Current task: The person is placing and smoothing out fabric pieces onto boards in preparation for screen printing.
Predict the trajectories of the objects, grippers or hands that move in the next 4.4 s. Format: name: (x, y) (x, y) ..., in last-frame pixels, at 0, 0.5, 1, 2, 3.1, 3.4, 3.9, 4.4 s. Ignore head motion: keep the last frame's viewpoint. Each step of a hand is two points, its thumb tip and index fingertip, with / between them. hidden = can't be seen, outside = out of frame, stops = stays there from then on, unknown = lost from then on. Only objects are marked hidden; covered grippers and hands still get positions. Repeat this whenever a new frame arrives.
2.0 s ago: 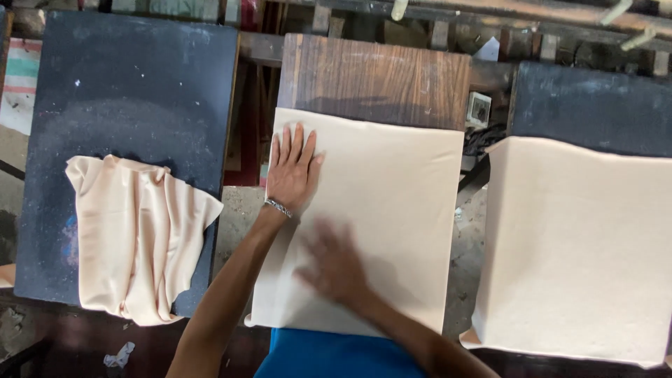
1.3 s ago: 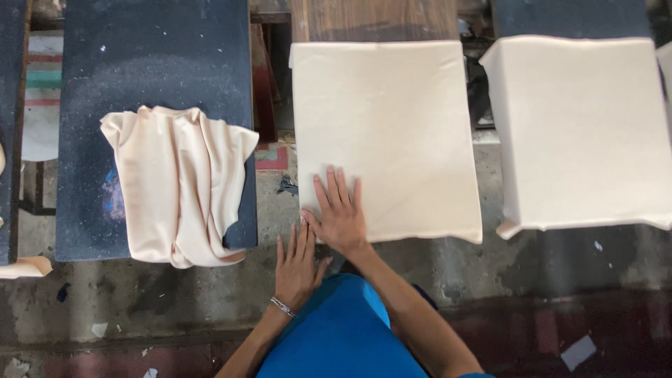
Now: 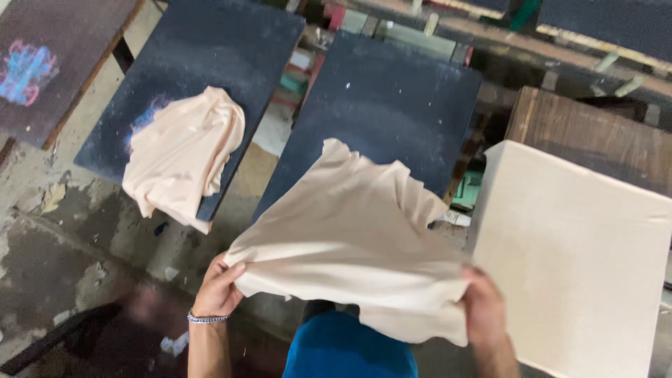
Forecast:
cream fabric piece: (352, 247) outside (388, 83) (346, 188) (355, 190) (357, 185) (361, 190) (362, 183)
left hand: (252, 261)/(261, 247) outside (295, 102)/(271, 82) (226, 233)/(225, 210) (298, 87)/(306, 94) (310, 56)/(309, 64) (314, 61)/(311, 66) (346, 122)/(350, 104)
right hand: (457, 268)/(443, 265) outside (458, 164)/(459, 162) (417, 310)/(422, 308) (450, 151)/(441, 150) (483, 120)/(481, 124) (477, 121)/(478, 126) (351, 161)/(356, 131)

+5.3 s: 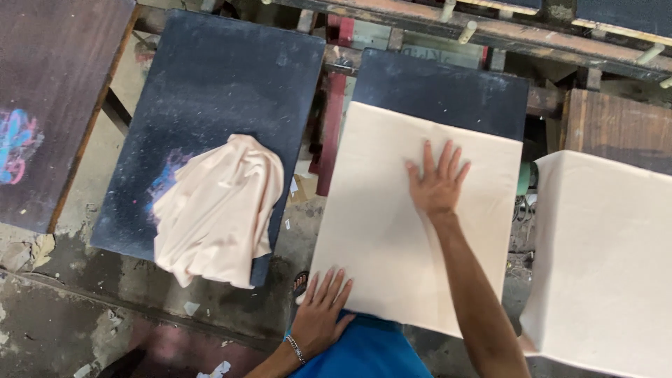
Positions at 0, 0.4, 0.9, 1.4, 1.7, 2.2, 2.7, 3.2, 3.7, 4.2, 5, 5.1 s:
cream fabric piece: (218, 212) (218, 212) (218, 212) (216, 230) (192, 252) (129, 143) (61, 146) (67, 120) (168, 37) outside (183, 116) (181, 129)
left hand: (355, 315)/(352, 279) (284, 351)/(290, 327) (197, 294)/(168, 267) (165, 308)/(177, 290) (66, 300)/(57, 287) outside outside outside outside outside (55, 183)/(54, 169) (46, 201)/(44, 185)
right hand: (402, 168)/(419, 144) (308, 247)/(316, 220) (332, 285)/(355, 263) (206, 328)/(243, 295) (248, 298)/(248, 288) (154, 150)/(167, 111) (67, 181)/(110, 151) (158, 155)/(161, 130) (296, 8)/(315, 40) (309, 95)/(311, 70) (251, 227)/(263, 223) (242, 247)/(255, 239)

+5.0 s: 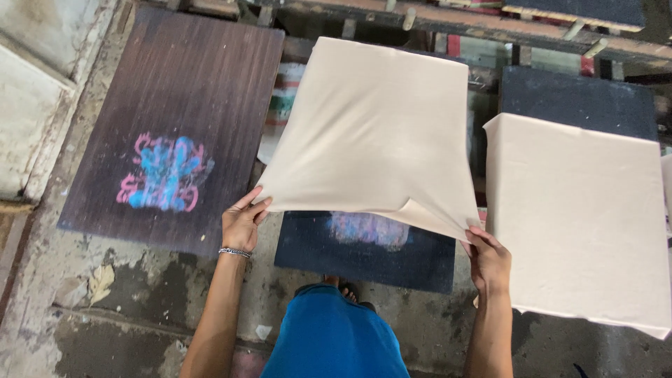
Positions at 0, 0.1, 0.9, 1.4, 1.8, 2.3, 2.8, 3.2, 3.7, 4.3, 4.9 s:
cream fabric piece: (376, 131) (379, 143) (374, 185) (377, 192) (373, 194) (378, 179) (378, 193) (377, 183) stops
left hand: (273, 201)/(261, 188) (269, 218)/(257, 203) (260, 275)/(253, 260) (289, 168)/(295, 173) (310, 84)/(307, 92) (298, 66)/(301, 58) (303, 84)/(306, 79) (320, 85)/(311, 68) (359, 125)/(354, 106) (354, 117)/(348, 106) (353, 148)/(347, 132)
right hand: (466, 232)/(472, 227) (467, 251)/(473, 243) (462, 313)/(465, 300) (458, 204)/(444, 209) (465, 137)/(457, 141) (496, 97)/(492, 109) (472, 109)/(468, 122) (441, 117)/(456, 102) (419, 115)/(438, 92) (387, 149)/(410, 125) (371, 199)/(396, 175)

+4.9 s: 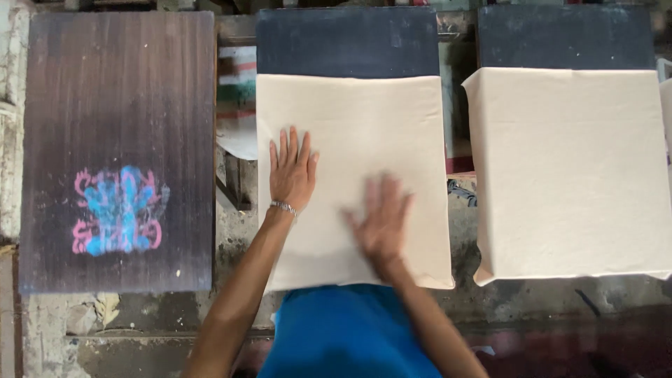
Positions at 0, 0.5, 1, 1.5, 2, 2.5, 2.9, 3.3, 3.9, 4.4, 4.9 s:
cream fabric piece: (354, 181) (354, 181) (354, 181) (350, 181) (353, 160) (352, 160) (353, 166) (351, 163) (349, 168) (354, 192) (358, 203)
left hand: (317, 152)/(307, 132) (307, 276)/(290, 249) (305, 279)/(286, 254) (374, 321)/(373, 292) (341, 221)/(346, 206) (342, 209)/(348, 204) (344, 213)/(351, 207) (342, 216)/(349, 212) (345, 220)/(352, 215) (373, 268)/(382, 258) (372, 324)/(368, 314)
right hand: (346, 207)/(369, 178) (399, 259)/(428, 234) (340, 297)/(359, 265) (401, 302)/(400, 298) (375, 284)/(373, 275) (358, 274)/(354, 271) (352, 280)/(353, 279) (360, 284)/(362, 280) (356, 267)/(357, 261) (374, 317)/(361, 307) (453, 283)/(453, 270)

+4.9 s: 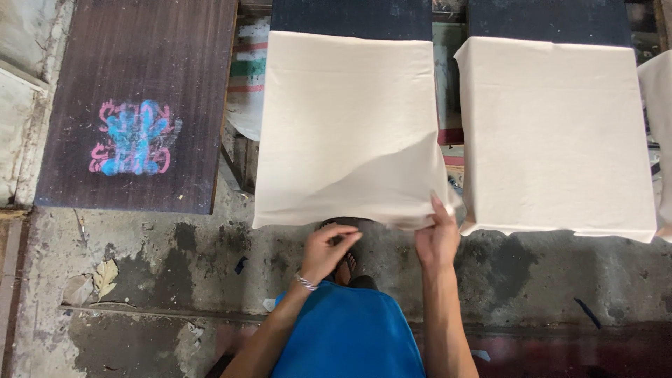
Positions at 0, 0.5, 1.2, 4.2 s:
cream fabric piece: (352, 131) (346, 134) (337, 131) hidden
left hand: (356, 233)/(353, 227) (255, 215)/(252, 223) (305, 204)/(289, 181) outside
right hand: (433, 197)/(435, 191) (437, 231)/(445, 228) (329, 166)/(364, 144) outside

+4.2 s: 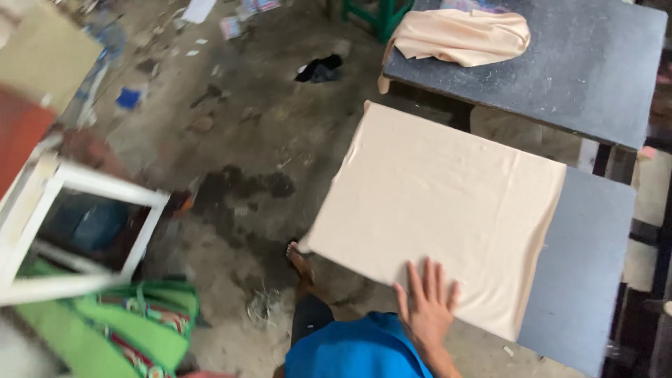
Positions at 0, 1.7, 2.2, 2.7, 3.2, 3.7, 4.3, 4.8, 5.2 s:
cream fabric piece: (436, 215) outside (519, 233) (452, 210) (420, 198) (409, 202) (410, 208) (403, 207) (421, 202)
left hand: (260, 341)/(261, 342) outside (465, 100)/(477, 101) (401, 84)/(413, 85) (368, 74)/(380, 76) (360, 73)/(371, 76) (382, 91)/(392, 94) (524, 146)/(516, 153) (524, 131)/(528, 133)
right hand: (396, 284)/(413, 261) outside (395, 304)/(397, 301) (325, 277)/(323, 273) (288, 264)/(287, 263) (275, 265)/(276, 264) (319, 255)/(317, 257) (459, 314)/(455, 314) (448, 346)/(453, 350)

